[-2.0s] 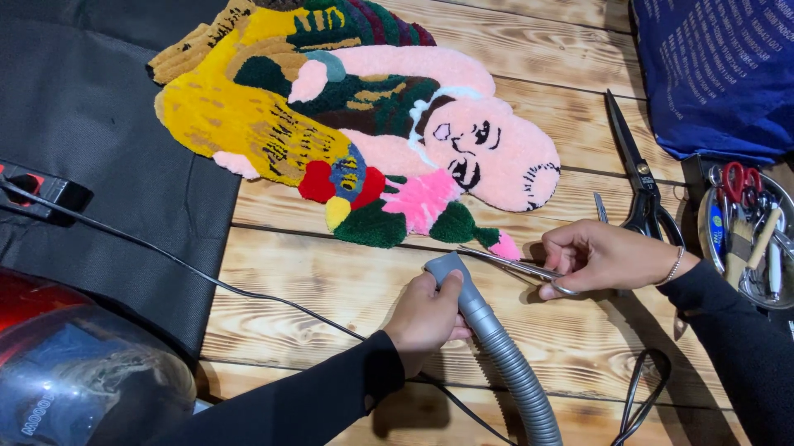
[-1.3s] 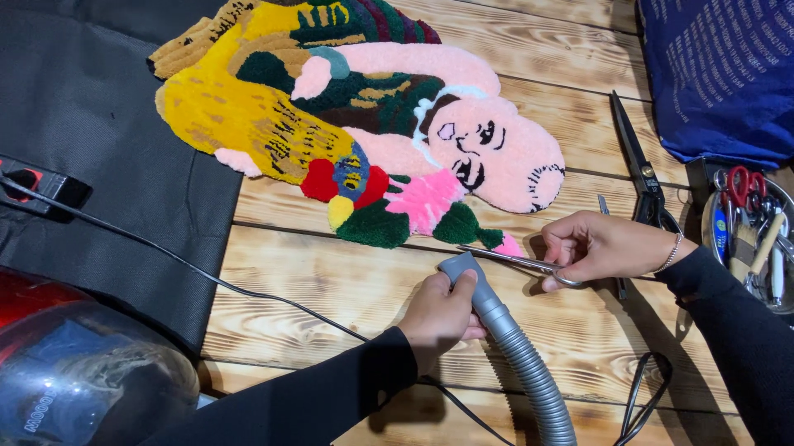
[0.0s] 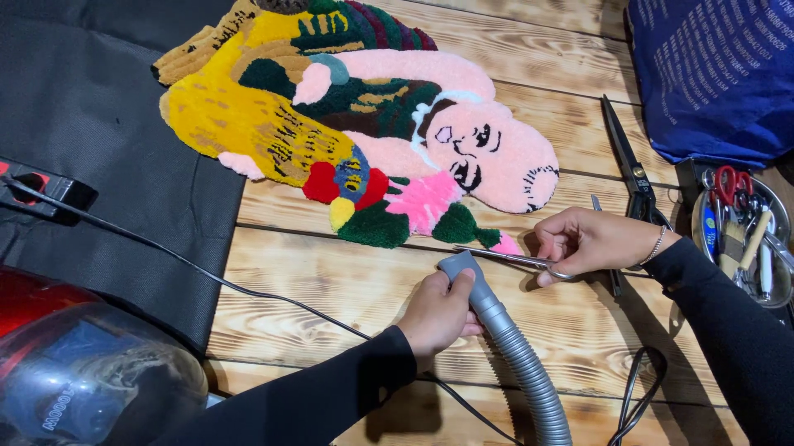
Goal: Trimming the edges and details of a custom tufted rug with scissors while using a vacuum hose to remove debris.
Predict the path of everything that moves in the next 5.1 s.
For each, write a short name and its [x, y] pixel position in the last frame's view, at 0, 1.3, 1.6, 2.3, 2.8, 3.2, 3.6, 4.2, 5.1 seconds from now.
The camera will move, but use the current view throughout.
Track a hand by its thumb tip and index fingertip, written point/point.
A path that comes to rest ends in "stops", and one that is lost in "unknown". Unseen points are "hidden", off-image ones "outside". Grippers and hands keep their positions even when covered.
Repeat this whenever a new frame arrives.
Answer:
small silver scissors: [516, 259] [513, 260] [522, 263] [531, 254] [532, 253] [545, 259] [567, 302] [560, 293] [556, 288]
gray ribbed vacuum hose with nozzle: [516, 349] [518, 351] [518, 354] [519, 356] [520, 358] [522, 360] [545, 371] [556, 376] [556, 377]
left hand: [469, 271]/[477, 287] [470, 273]/[478, 288] [470, 273]/[480, 288] [471, 275]/[479, 291] [472, 277]/[480, 293] [475, 279]/[485, 293] [499, 286]/[508, 305] [522, 291]/[527, 308] [521, 291]/[526, 308]
right hand: [544, 274]/[562, 267] [541, 282]/[559, 274] [551, 280]/[573, 271] [559, 267]/[581, 259] [558, 273]/[578, 264] [574, 284]/[601, 272] [588, 334]/[612, 323] [586, 322]/[606, 316] [584, 325]/[605, 315]

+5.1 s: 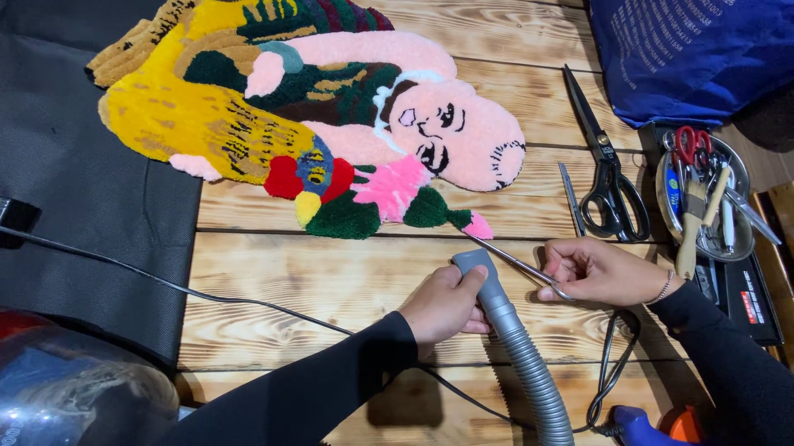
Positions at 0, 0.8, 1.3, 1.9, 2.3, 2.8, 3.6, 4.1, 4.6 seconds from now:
small silver scissors: [517, 263] [516, 261] [511, 261] [507, 266] [508, 270] [504, 264] [498, 262] [481, 254] [475, 245]
gray ribbed vacuum hose with nozzle: [521, 349] [521, 349] [521, 349] [520, 349] [519, 349] [519, 349] [514, 346] [501, 347] [487, 334]
left hand: [482, 269]/[490, 285] [482, 269]/[489, 287] [480, 268]/[489, 285] [475, 266]/[484, 281] [474, 265]/[484, 284] [474, 265]/[484, 281] [465, 261]/[474, 277] [442, 259]/[452, 273] [406, 252]/[423, 260]
right hand: [546, 296]/[565, 284] [545, 289]/[562, 280] [535, 295]/[554, 285] [524, 304]/[545, 292] [526, 306]/[548, 295] [523, 300]/[542, 293] [515, 300]/[535, 295] [500, 290]/[522, 263] [502, 277]/[513, 268]

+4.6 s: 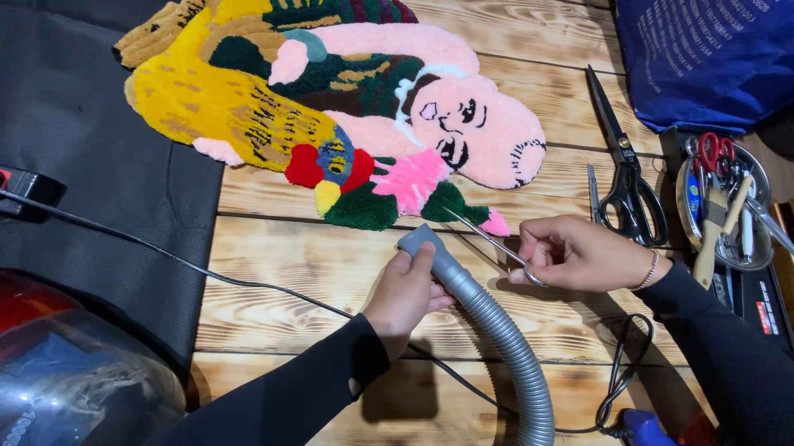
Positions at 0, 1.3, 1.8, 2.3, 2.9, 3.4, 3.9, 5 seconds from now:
small silver scissors: [496, 243] [416, 155] [379, 153] [462, 207] [448, 211] [450, 210] [448, 212] [444, 217]
gray ribbed vacuum hose with nozzle: [504, 332] [491, 323] [487, 312] [495, 310] [490, 308] stops
left hand: [426, 246]/[441, 255] [409, 261]/[430, 275] [412, 255]/[433, 264] [429, 251]/[456, 266] [425, 247]/[451, 264] stops
right hand: [523, 276]/[534, 268] [440, 204]/[446, 180] [413, 188]/[405, 142] [495, 217]/[492, 211] [485, 221]/[479, 216] [487, 211]/[485, 211] [485, 220]/[481, 215] [479, 229]/[480, 224]

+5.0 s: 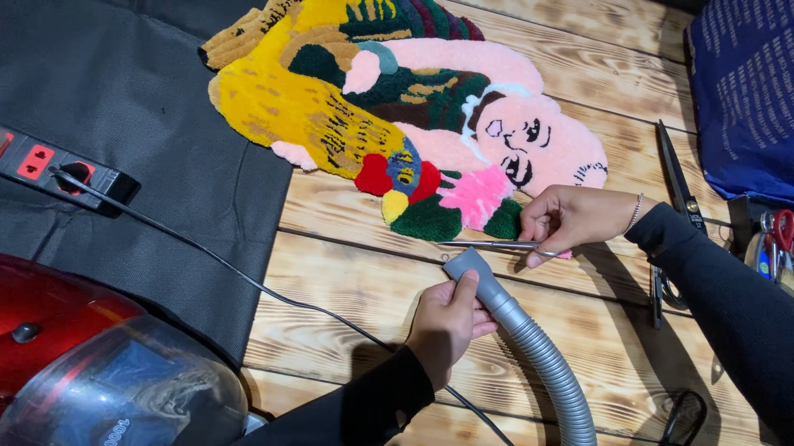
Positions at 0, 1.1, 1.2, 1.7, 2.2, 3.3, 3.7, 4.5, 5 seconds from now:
small silver scissors: [496, 245] [494, 246] [493, 245] [493, 246] [490, 249] [474, 252] [475, 255] [468, 252] [517, 256]
gray ribbed vacuum hose with nozzle: [536, 343] [533, 343] [533, 343] [530, 342] [531, 343] [511, 345] [511, 344] [510, 345] [526, 346]
left hand: [470, 272]/[493, 293] [464, 271]/[487, 291] [463, 271]/[487, 291] [462, 272]/[485, 290] [461, 273]/[484, 291] [440, 273]/[460, 280] [440, 273]/[459, 281] [440, 272]/[460, 284] [459, 269]/[479, 288]
right hand: [533, 262]/[533, 257] [529, 265]/[535, 260] [529, 264]/[536, 259] [527, 264]/[536, 261] [520, 270]/[532, 262] [500, 283]/[516, 272] [504, 281]/[520, 271] [494, 276]/[512, 266] [546, 281]/[564, 269]

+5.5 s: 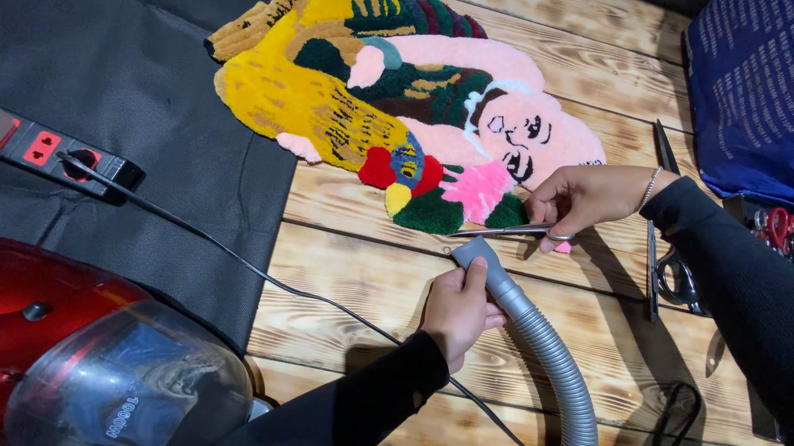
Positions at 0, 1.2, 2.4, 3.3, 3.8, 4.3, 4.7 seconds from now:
small silver scissors: [511, 230] [552, 188] [460, 277] [451, 264] [452, 261] [455, 264] [463, 266]
gray ribbed vacuum hose with nozzle: [545, 338] [544, 305] [343, 305] [349, 267] [351, 263] stops
left hand: [480, 260]/[500, 284] [474, 191]/[483, 198] [440, 215]/[405, 229] [462, 202]/[412, 214] [463, 201]/[416, 215] stops
right hand: [546, 249]/[549, 244] [565, 229]/[579, 228] [449, 302]/[432, 311] [431, 280]/[416, 294] [428, 276]/[414, 300] [433, 276]/[422, 295] [449, 279]/[436, 306]

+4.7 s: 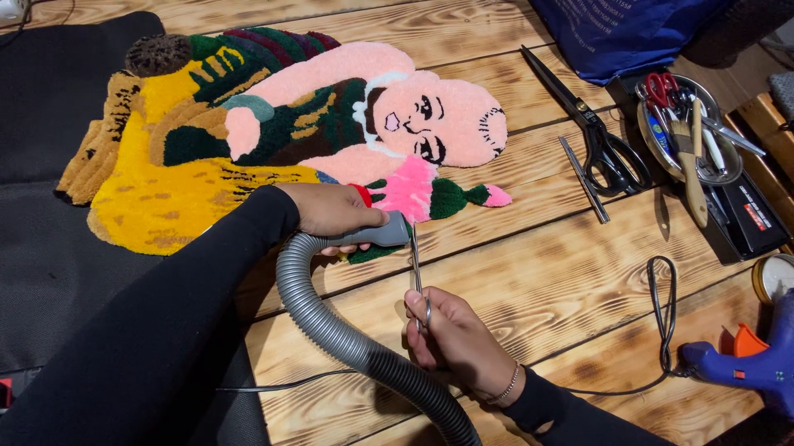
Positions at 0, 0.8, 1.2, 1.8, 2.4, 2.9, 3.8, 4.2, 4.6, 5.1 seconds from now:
small silver scissors: [417, 275] [420, 275] [429, 273] [446, 277] [474, 272] [479, 240] [468, 233] [458, 233] [460, 236] [455, 242]
gray ribbed vacuum hose with nozzle: [321, 327] [319, 330] [318, 330] [357, 341] [350, 348] [395, 394] [406, 387] stops
left hand: [388, 219]/[356, 251] [388, 218]/[359, 253] [388, 218]/[358, 253] [410, 219]/[370, 244] [399, 212]/[361, 231] [408, 258]/[393, 299] [399, 254]/[394, 300] stops
right hand: [412, 294]/[414, 322] [415, 297]/[418, 321] [441, 284]/[431, 310] [456, 294]/[442, 316] [487, 288]/[488, 301] [507, 268]/[521, 250] [498, 257]/[518, 241] [489, 257]/[508, 241] [490, 265]/[511, 250] [484, 265]/[501, 255]

